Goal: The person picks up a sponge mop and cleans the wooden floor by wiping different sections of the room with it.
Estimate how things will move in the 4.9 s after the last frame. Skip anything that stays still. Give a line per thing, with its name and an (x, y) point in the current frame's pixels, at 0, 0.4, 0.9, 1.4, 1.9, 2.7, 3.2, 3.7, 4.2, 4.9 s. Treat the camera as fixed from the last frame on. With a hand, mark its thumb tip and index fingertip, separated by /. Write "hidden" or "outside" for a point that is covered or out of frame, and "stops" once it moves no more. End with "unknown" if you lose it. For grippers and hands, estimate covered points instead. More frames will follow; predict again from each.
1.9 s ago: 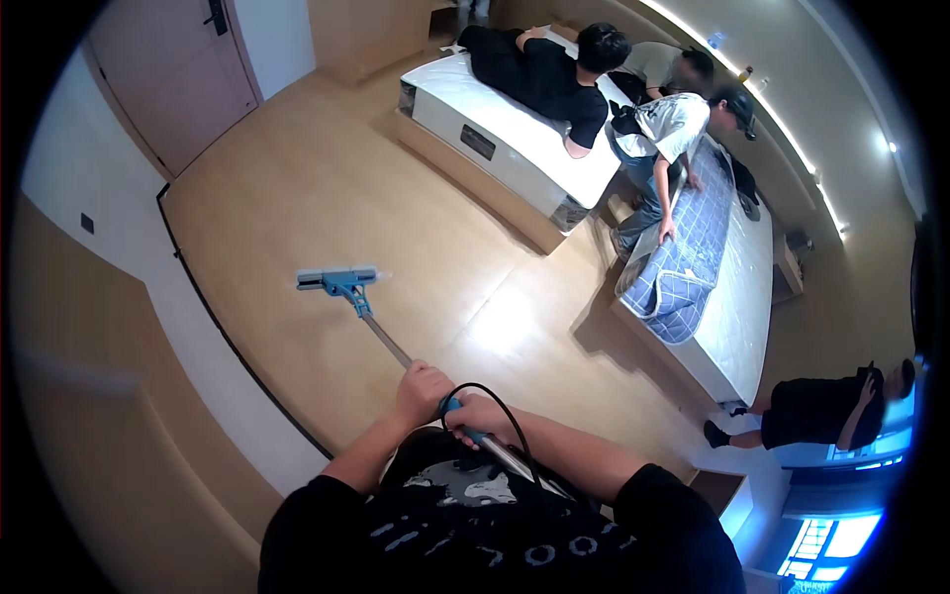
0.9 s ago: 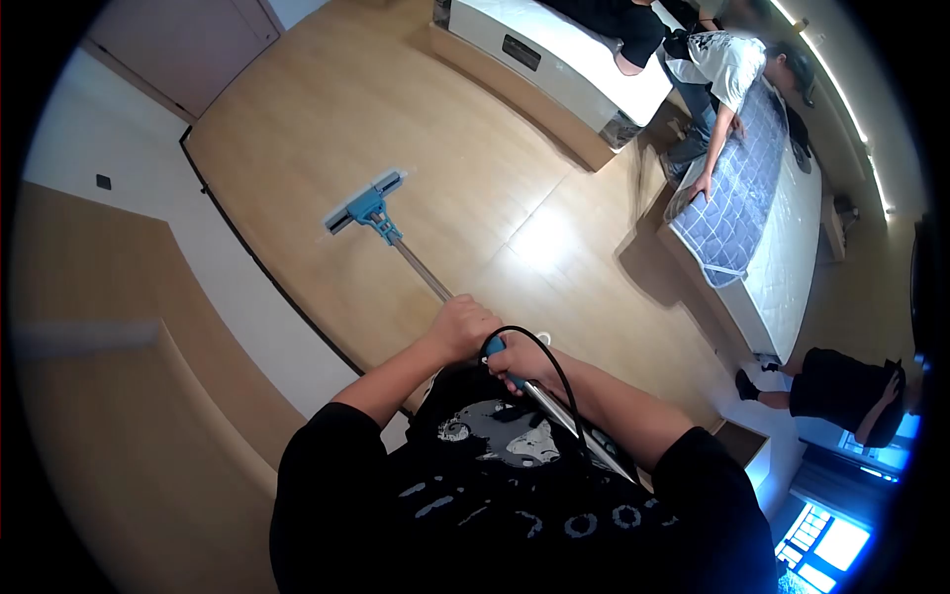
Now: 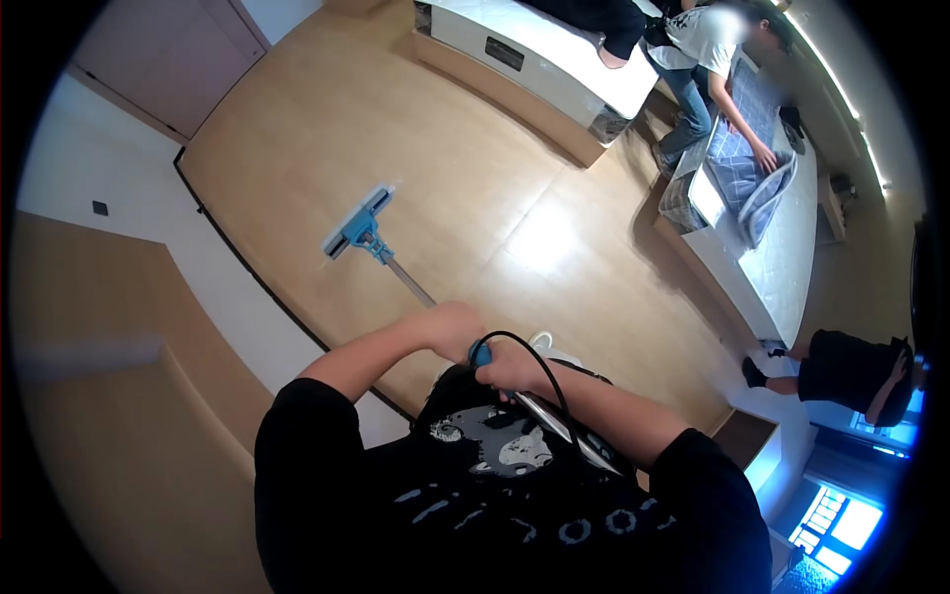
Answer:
blue sponge mop with metal pole: (478, 352) (478, 350) (479, 337) (453, 297) (442, 285) (486, 288) (440, 264) (300, 187) (280, 145) (228, 99)
left hand: (463, 354)/(465, 345) (475, 346)/(473, 340) (469, 334)/(471, 330) (452, 308)/(455, 306) (453, 299)/(446, 279) (546, 314)/(511, 316) (502, 293)/(468, 296) (354, 205)/(339, 212) (314, 172)/(311, 176) (249, 113)/(248, 115)
right hand: (482, 375)/(482, 372) (477, 373)/(479, 371) (536, 412)/(547, 380) (605, 403)/(602, 372) (561, 366)/(555, 336) (597, 354)/(586, 346) (548, 327)/(541, 322) (356, 220)/(361, 221) (301, 179)/(306, 181) (233, 116)/(237, 118)

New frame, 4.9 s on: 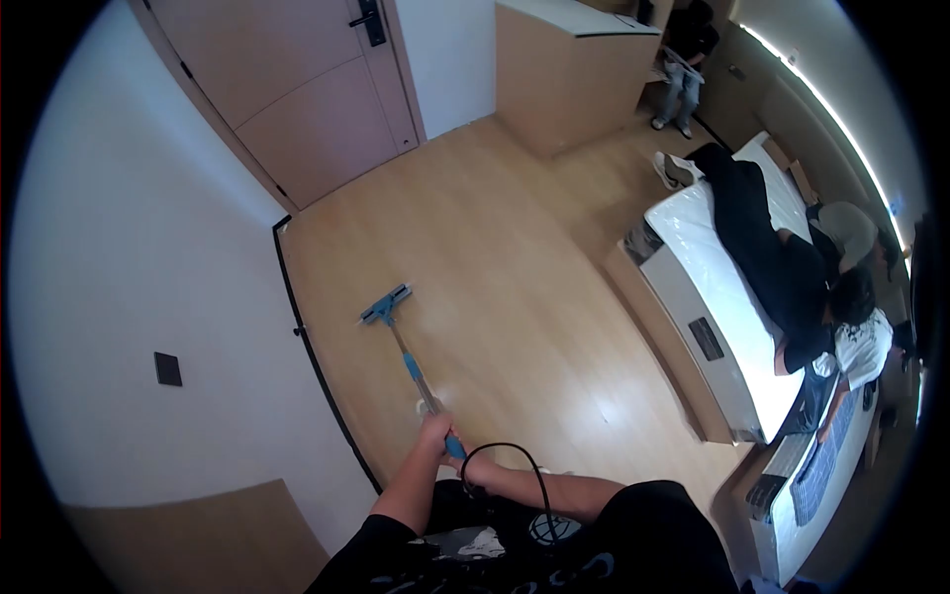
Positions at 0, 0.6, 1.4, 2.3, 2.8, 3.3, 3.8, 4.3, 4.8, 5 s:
blue sponge mop with metal pole: (413, 367) (328, 226) (336, 139) (332, 100) (331, 94) (333, 109) (336, 163) (334, 164) (326, 150) (310, 141)
left hand: (450, 415)/(450, 419) (355, 268)/(351, 270) (343, 146)/(335, 161) (362, 19)/(367, 13) (367, 26)/(370, 18) (355, 131)/(361, 123) (348, 204)/(358, 204) (352, 202)/(355, 201) (347, 178)/(347, 177) (331, 163)/(331, 163)
right hand: (448, 461)/(446, 451) (332, 283)/(335, 285) (347, 139)/(346, 143) (339, 97)/(347, 107) (338, 107)/(341, 114) (340, 121)/(340, 127) (336, 152)/(343, 158) (350, 174)/(356, 178) (344, 150)/(350, 152) (325, 136)/(332, 137)

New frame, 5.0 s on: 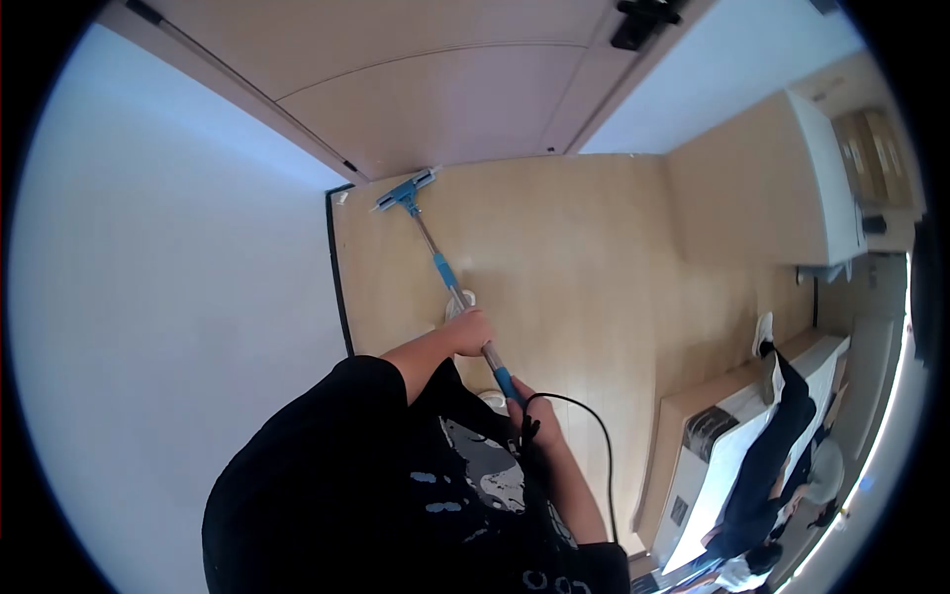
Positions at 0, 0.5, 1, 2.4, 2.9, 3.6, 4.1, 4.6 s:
blue sponge mop with metal pole: (447, 273) (456, 251) (550, 278) (386, 189) (456, 196) (363, 352) (363, 358) (375, 408)
left hand: (483, 353)/(481, 347) (516, 323)/(515, 315) (628, 330)/(621, 322) (469, 196)/(469, 193) (542, 183)/(540, 184) (403, 284)/(402, 282) (393, 287)/(392, 287) (389, 338)/(388, 336)
right hand: (513, 405)/(518, 382) (565, 368)/(564, 364) (696, 353)/(689, 334) (510, 171)/(497, 155) (609, 154)/(584, 140) (397, 233)/(370, 252) (383, 232)/(361, 258) (375, 309)/(354, 331)

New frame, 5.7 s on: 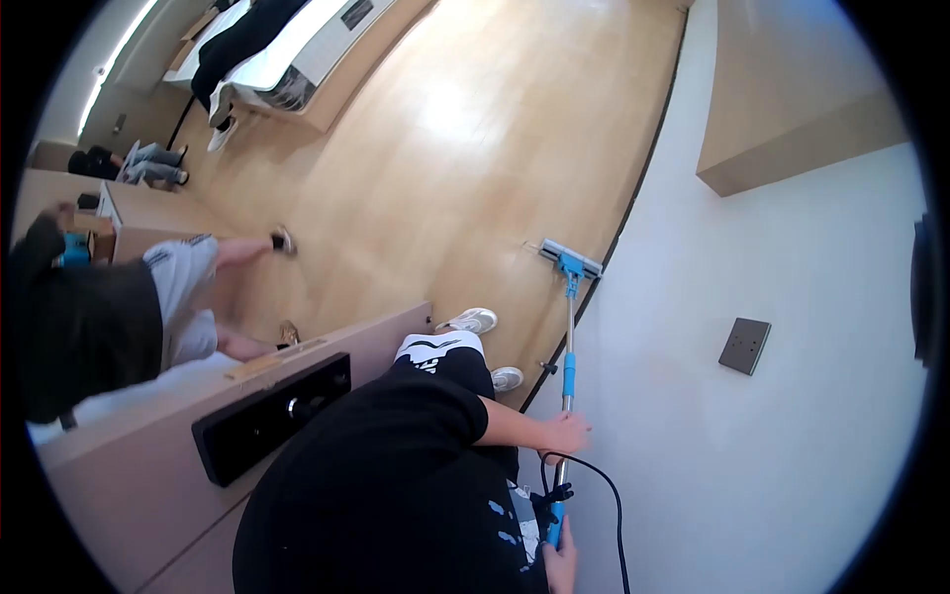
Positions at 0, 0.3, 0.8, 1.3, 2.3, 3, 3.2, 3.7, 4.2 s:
blue sponge mop with metal pole: (568, 376) (573, 387) (594, 371) (632, 288) (585, 337) (601, 258) (627, 207) (617, 158) (638, 92)
left hand: (564, 450)/(571, 444) (575, 441)/(565, 449) (585, 435)/(575, 424) (646, 368)/(640, 372) (574, 413)/(564, 410) (589, 311)/(579, 297) (622, 260)/(608, 250) (507, 210)/(503, 214) (429, 236)/(425, 244)
right hand: (546, 538)/(564, 518) (563, 534)/(553, 533) (580, 515)/(571, 514) (688, 452)/(674, 476) (568, 483)/(567, 481) (573, 371)/(565, 377) (617, 304)/(607, 312) (620, 245)/(608, 260) (655, 141)/(648, 151)

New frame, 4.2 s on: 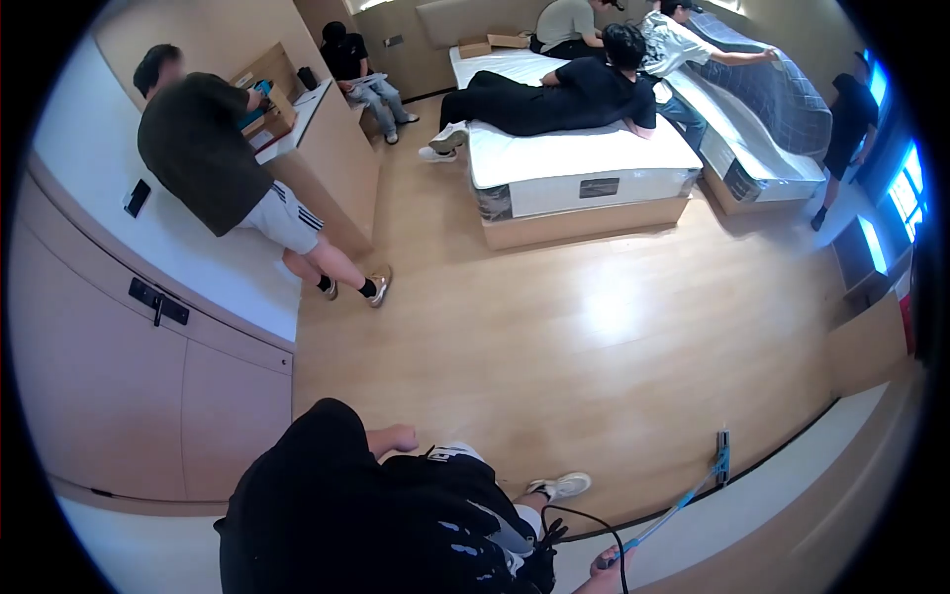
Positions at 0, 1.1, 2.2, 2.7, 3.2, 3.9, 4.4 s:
blue sponge mop with metal pole: (681, 502) (780, 470) (785, 473) (814, 450) (852, 424) (794, 381) (802, 355)
left hand: (417, 444)/(413, 443) (739, 413)/(734, 409) (764, 498)/(756, 499) (782, 468)/(780, 466) (827, 426)/(822, 430) (788, 393)/(786, 393) (765, 373)/(767, 371)
right hand: (640, 548)/(621, 552) (735, 513)/(725, 514) (762, 511)/(752, 517) (814, 466)/(806, 471) (852, 425)/(848, 423) (848, 349)/(827, 373) (833, 309)/(835, 325)

